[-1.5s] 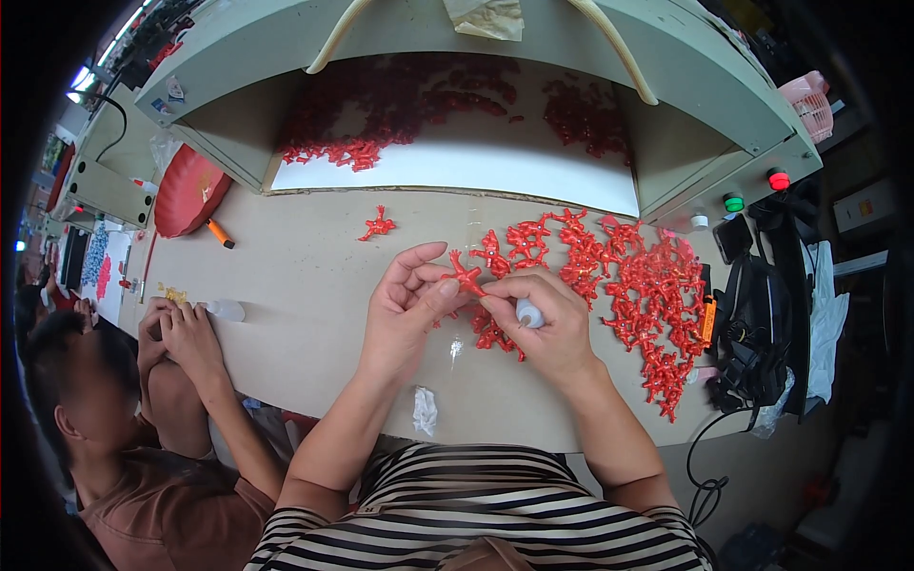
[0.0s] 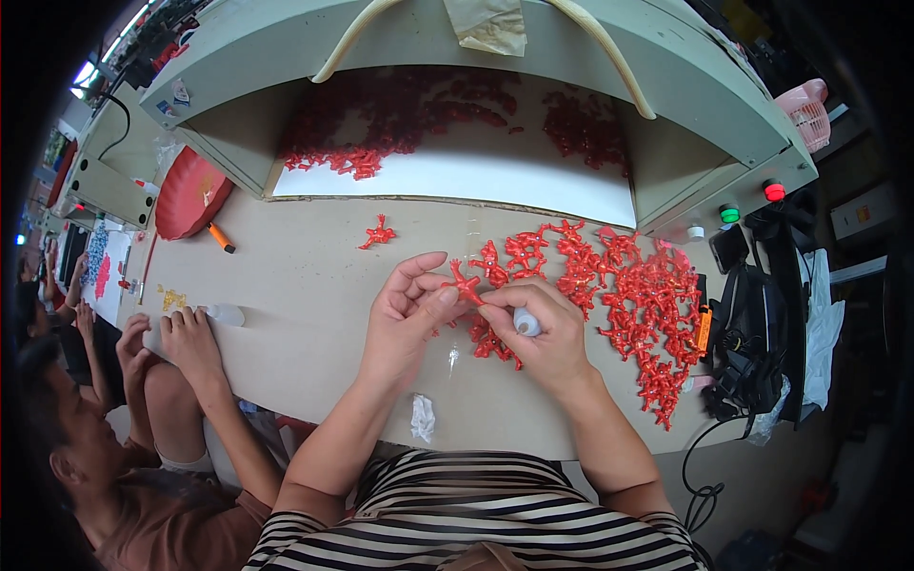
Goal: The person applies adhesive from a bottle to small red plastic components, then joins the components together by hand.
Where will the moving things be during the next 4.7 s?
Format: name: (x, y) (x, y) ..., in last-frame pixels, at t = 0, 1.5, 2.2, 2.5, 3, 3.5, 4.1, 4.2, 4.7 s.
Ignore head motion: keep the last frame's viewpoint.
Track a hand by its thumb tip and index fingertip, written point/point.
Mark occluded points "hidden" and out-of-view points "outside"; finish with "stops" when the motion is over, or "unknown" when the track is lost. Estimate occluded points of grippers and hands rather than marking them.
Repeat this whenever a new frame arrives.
small translucent glue bottle: (526, 323) (532, 320) (535, 319) (533, 318) (546, 315) (552, 308) stops
red plastic toy figure: (466, 285) (444, 281) (442, 263) (437, 261) (452, 256) (445, 246) (438, 238) (442, 238) (446, 241)
left hand: (450, 293)/(443, 259) (426, 286)/(440, 244) (429, 279)/(417, 235) (428, 277)/(419, 235) (430, 277)/(423, 233) (426, 261)/(414, 225) (417, 254)/(410, 223) (418, 255)/(412, 223) (424, 258)/(421, 225)
right hand: (489, 317)/(498, 299) (495, 312)/(500, 291) (497, 310)/(502, 289) (496, 309)/(501, 288) (505, 305)/(510, 289) (520, 295)/(522, 284) stops

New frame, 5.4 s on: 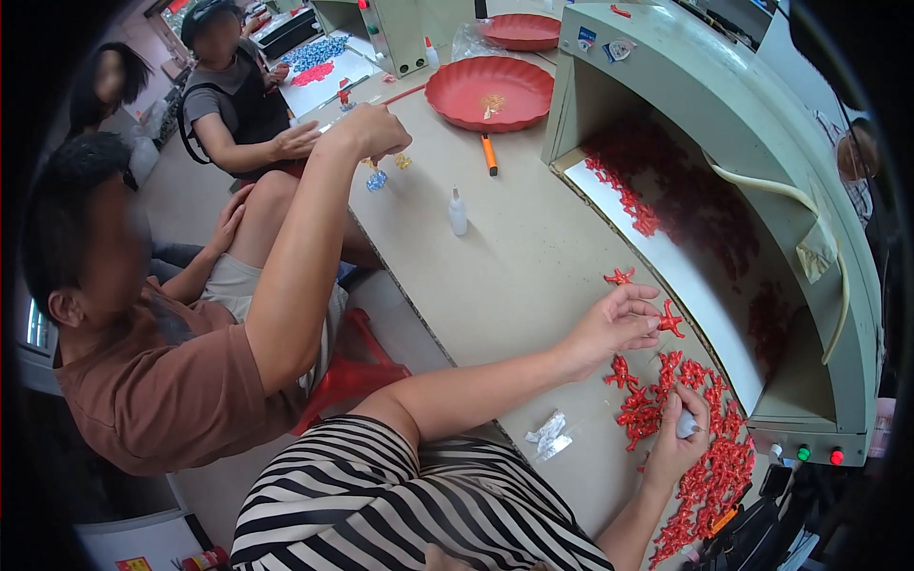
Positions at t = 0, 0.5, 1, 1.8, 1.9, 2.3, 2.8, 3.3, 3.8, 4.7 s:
small translucent glue bottle: (685, 424) (712, 438) (691, 424) (710, 435) (716, 437) (714, 447) (720, 449) (710, 445) (706, 443) (693, 441)
red plastic toy figure: (664, 326) (657, 323) (658, 358) (641, 319) (640, 326) (632, 360) (630, 371) (636, 380) stops
right hand: (676, 401)/(681, 393) (703, 410)/(710, 404) (675, 401)/(687, 389) (697, 408)/(703, 398) (703, 409)/(708, 401) (701, 419)/(708, 410) (708, 424)/(713, 415) (731, 444)/(722, 421) (730, 436)/(724, 414) (703, 427)/(706, 407)

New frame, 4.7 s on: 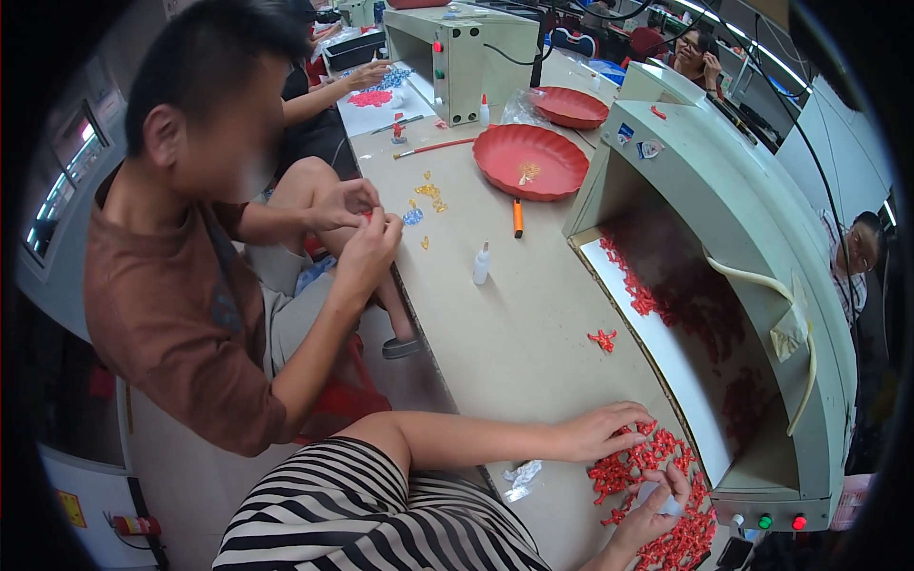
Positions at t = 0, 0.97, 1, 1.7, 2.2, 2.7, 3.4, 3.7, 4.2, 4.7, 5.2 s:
small translucent glue bottle: (658, 498) (667, 506) (667, 508) (663, 497) (657, 491) (655, 484) (673, 470) (665, 474) (684, 484) (675, 487) (670, 482)
red plastic toy figure: hidden hidden hidden hidden hidden (686, 389) (657, 434) (642, 420) (638, 411) (636, 430) (633, 431)
left hand: (642, 441)/(650, 424) (666, 409)/(675, 398) (666, 410)/(676, 399) (649, 402)/(656, 393) (704, 357)/(714, 333) (687, 386)/(689, 384) (645, 444)/(656, 431) (637, 420)/(647, 414) (635, 408)/(645, 404) (632, 429)/(644, 425) (632, 429)/(641, 426)
right hand: (670, 485)/(674, 469) (677, 494)/(684, 478) (676, 496)/(683, 480) (650, 480)/(693, 472) (640, 477)/(688, 465) (643, 473)/(677, 466) (661, 454)/(666, 449) (649, 469)/(663, 463) (681, 486)/(688, 483) (671, 485)/(682, 486) (661, 479)/(676, 480)

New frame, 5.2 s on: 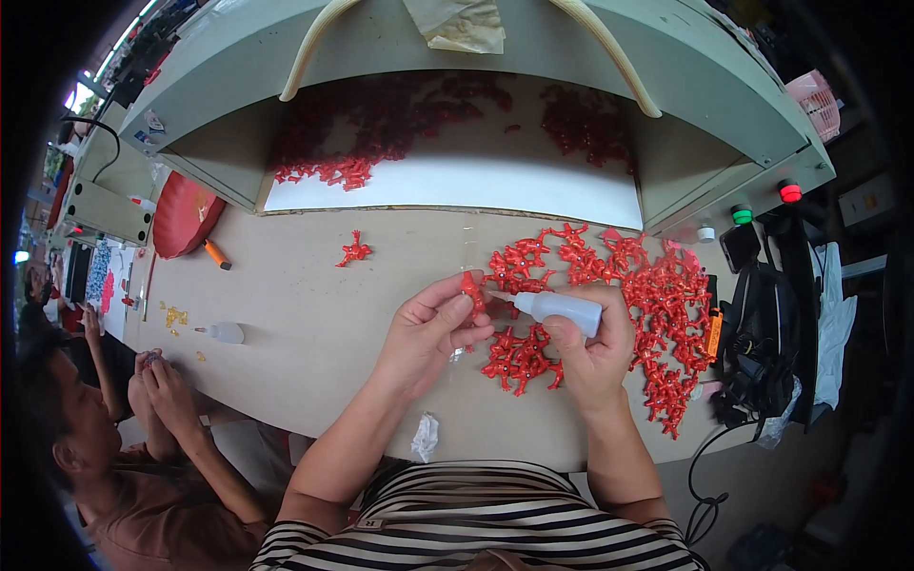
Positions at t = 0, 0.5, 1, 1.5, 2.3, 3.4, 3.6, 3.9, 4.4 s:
small translucent glue bottle: (560, 311) (558, 311) (560, 312) (559, 313) (556, 314) (557, 315) (555, 319) (555, 316) (614, 214)
red plastic toy figure: (471, 293) (473, 293) (472, 294) (475, 295) (473, 297) (473, 296) (473, 298) (473, 294) (439, 285)
left hand: (463, 298)/(478, 275) (463, 299)/(479, 276) (459, 297)/(480, 278) (460, 298)/(483, 281) (460, 299)/(486, 282) (461, 298)/(481, 279) (460, 301)/(482, 281) (462, 297)/(483, 279) (423, 287)/(449, 267)

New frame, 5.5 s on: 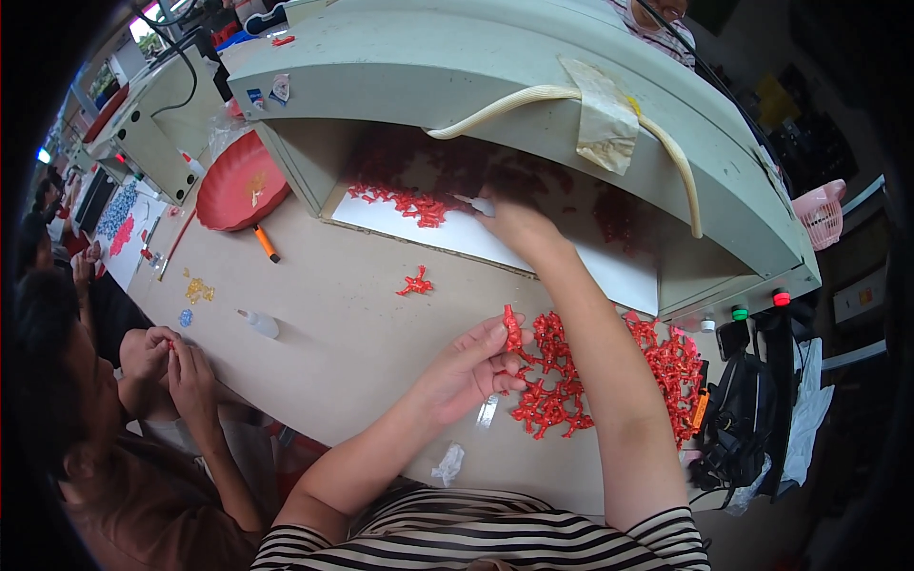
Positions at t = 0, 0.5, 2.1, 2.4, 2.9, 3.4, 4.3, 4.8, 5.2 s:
small translucent glue bottle: (483, 206) (595, 318) (574, 386) (572, 385) (576, 383) (575, 376) (571, 374) (575, 383) (575, 382)
red plastic toy figure: (511, 330) (511, 328) (524, 348) (523, 347) (523, 349) (523, 342) (518, 343) (524, 352) (525, 350)
small red plastic limb piece: hidden (547, 308) (534, 359) (534, 357) (536, 359) (535, 352) (531, 353) (535, 361) (536, 359)
left hand: (498, 328)/(524, 321) (501, 334)/(515, 319) (518, 361)/(520, 345) stops
right hand: (483, 219)/(487, 196) (556, 315)/(554, 302) (547, 373)/(552, 354) (545, 374)/(550, 358) (545, 374)/(552, 359) (545, 368)/(552, 355) (544, 365)/(550, 353) (542, 374)/(549, 362) (543, 372)/(550, 360)

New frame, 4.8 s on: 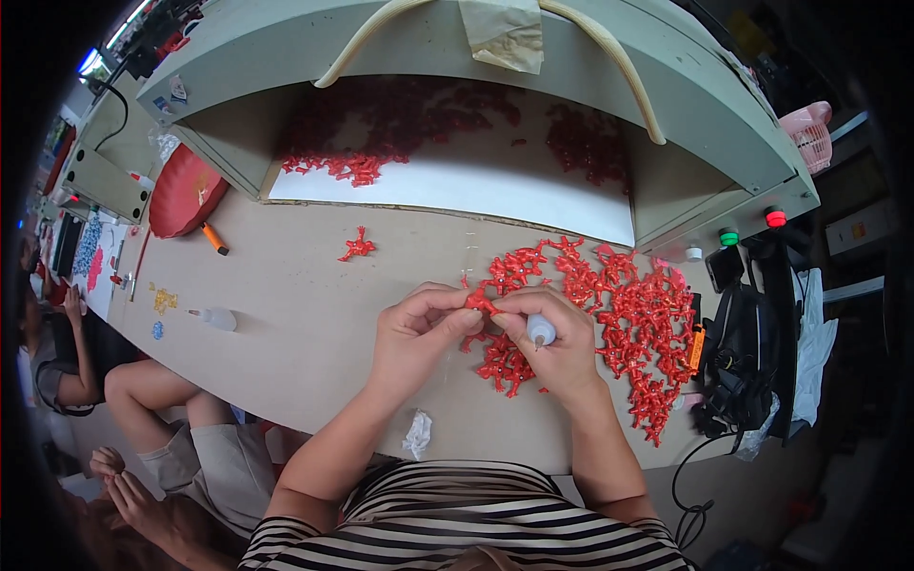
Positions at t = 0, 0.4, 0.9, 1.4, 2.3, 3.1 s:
right hand: (501, 323)/(507, 309) (502, 321)/(508, 307) (512, 322)/(517, 309) (517, 313)/(522, 304) (505, 320)/(513, 306) (506, 319)/(512, 299)

